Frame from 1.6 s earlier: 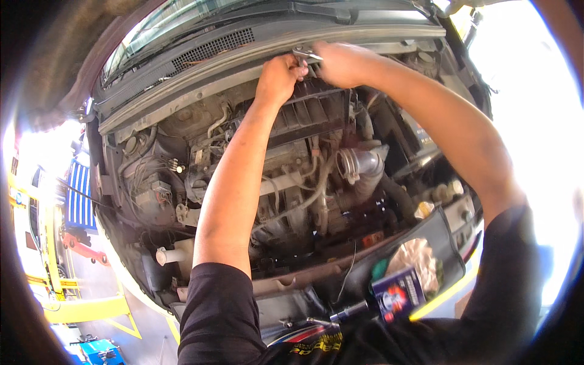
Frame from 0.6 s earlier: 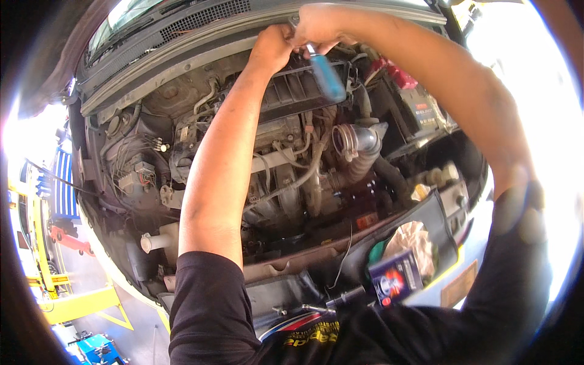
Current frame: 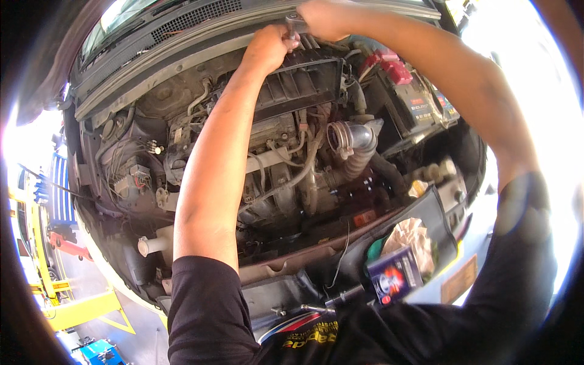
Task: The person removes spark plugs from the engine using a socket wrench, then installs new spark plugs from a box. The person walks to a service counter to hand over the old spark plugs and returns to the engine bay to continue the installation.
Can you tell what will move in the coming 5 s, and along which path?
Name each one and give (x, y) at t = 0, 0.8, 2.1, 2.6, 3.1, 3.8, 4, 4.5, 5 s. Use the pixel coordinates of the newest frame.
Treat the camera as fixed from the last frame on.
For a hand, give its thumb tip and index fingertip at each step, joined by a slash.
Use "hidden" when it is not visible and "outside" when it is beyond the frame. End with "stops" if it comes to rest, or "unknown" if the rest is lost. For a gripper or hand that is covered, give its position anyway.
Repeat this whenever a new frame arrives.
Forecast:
blue-handled ratchet wrench: (315, 23) (328, 52) hidden (437, 220) (423, 237) (429, 242) stops
small metal bolt: (278, 311) (278, 311) (278, 311) (278, 311) (278, 311) (278, 311) (278, 311) (284, 309) (185, 23)
left hand: (298, 42)/(294, 38) (294, 36)/(289, 36) (312, 33)/(303, 26) unknown
right hand: (311, 30)/(307, 30) (293, 44)/(296, 44) (314, 26)/(326, 33) (451, 217)/(443, 209) (418, 243)/(416, 230) (271, 31)/(282, 27) (288, 26)/(299, 23) (281, 26)/(292, 23) (278, 32)/(298, 25)

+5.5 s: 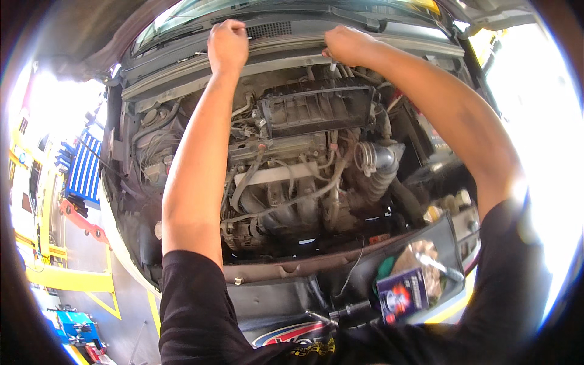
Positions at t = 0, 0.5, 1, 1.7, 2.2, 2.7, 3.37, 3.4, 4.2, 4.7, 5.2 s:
left hand: (245, 29)/(246, 27) (337, 71)/(333, 66) (336, 72)/(334, 66) (335, 68)/(324, 57) (332, 67)/(326, 59) (333, 64)/(327, 63) (340, 64)/(331, 60) (344, 65)/(335, 61) (329, 61)/(325, 58) (336, 69)/(327, 64) (341, 68)/(333, 60)
right hand: (333, 57)/(338, 51) (328, 57)/(336, 56) (325, 59)/(323, 49) (324, 53)/(332, 43) (325, 54)/(324, 43) (322, 53)/(326, 50) (330, 51)/(332, 49) (332, 51)/(335, 49) (321, 52)/(325, 47) (318, 56)/(322, 52) (328, 53)/(329, 47)

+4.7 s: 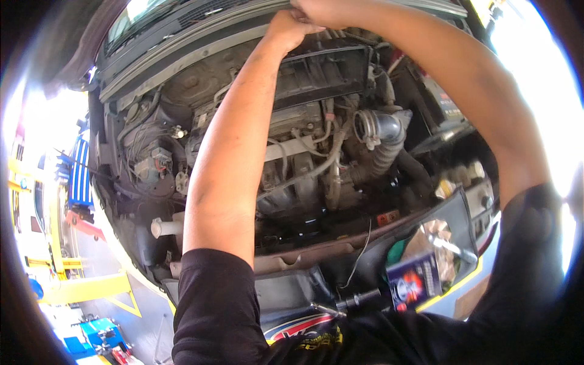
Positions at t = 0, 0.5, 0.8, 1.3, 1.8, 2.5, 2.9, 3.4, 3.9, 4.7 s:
left hand: (326, 28)/(315, 24) (331, 27)/(322, 19) (334, 26)/(321, 17) (338, 27)/(327, 17) (321, 28)/(312, 21) (285, 55)/(301, 38) (284, 56)/(302, 36) (289, 53)/(302, 36) (288, 53)/(307, 35) (281, 54)/(308, 37)
right hand: (303, 16)/(308, 12) (314, 12)/(314, 5) (321, 12)/(326, 4) (327, 16)/(329, 6) (311, 19)/(312, 10) (319, 18)/(324, 19) (323, 17)/(325, 12) (322, 14)/(322, 9) (314, 18)/(314, 13) (303, 24)/(306, 18)

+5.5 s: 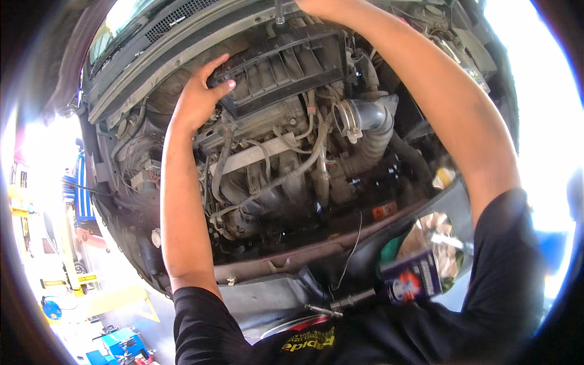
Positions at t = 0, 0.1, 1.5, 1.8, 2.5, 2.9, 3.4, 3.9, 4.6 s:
chrome socket with extension bar: (279, 12) (274, 7) (335, 17) (341, 19) (330, 24) (329, 25) (318, 24) stops
left hand: (232, 82)/(226, 56) (228, 86)/(221, 62) (231, 99)/(217, 65) (229, 98)/(216, 64) (214, 136)/(198, 91) (288, 22)/(281, 32) (288, 28)/(283, 40) (288, 26)/(283, 42) (288, 27)/(284, 35)
right hand: outside outside (331, 38)/(340, 27) (332, 35)/(339, 28) (329, 47)/(332, 31) (331, 48)/(333, 27) (328, 50)/(322, 31) stops

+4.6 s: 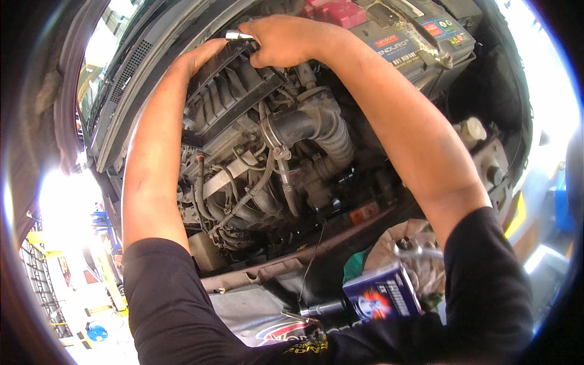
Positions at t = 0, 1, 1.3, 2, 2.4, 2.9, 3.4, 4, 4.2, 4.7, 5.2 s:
black plastic air filter housing: (225, 93) (226, 93) (222, 96) (226, 96) (225, 93) (228, 91) (225, 93) (225, 90) (223, 92) (219, 99) (218, 104)
left hand: (230, 41)/(234, 48) (222, 43)/(227, 56) (218, 47)/(222, 57) (214, 48)/(219, 54) (224, 42)/(230, 54) (227, 45)/(232, 52) (224, 44)/(229, 53) (224, 39)/(229, 51) (224, 39)/(230, 52) (229, 35)/(233, 48) (217, 50)/(223, 55)
right hand: (253, 60)/(246, 40) (253, 65)/(246, 43) (253, 65)/(234, 44) (255, 67)/(240, 44) (250, 66)/(230, 43) (261, 58)/(254, 32) (254, 51)/(256, 34) (248, 42)/(255, 29) (246, 43)/(257, 30) (254, 48)/(261, 34) (247, 40)/(254, 24)

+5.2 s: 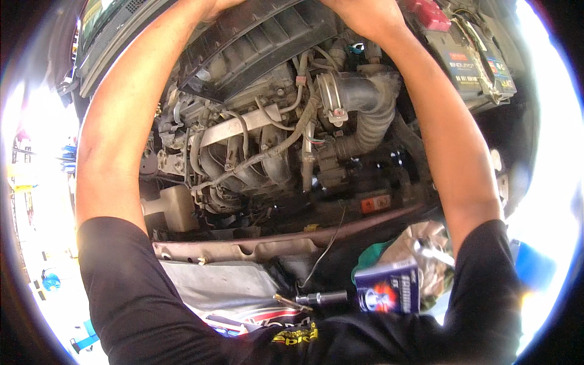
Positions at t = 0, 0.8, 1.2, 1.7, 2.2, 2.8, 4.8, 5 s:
black plastic air filter housing: (255, 44) (258, 43) (254, 43) (256, 38) (259, 37) (255, 37) (263, 54) (262, 51)
small metal bolt: hidden hidden hidden (246, 2) outside outside hidden hidden
left hand: outside (254, 0)/(259, 3) (242, 2)/outside (241, 1)/(242, 1) outside (198, 79)/(171, 67) (194, 46)/(179, 40) (185, 43)/(169, 40)

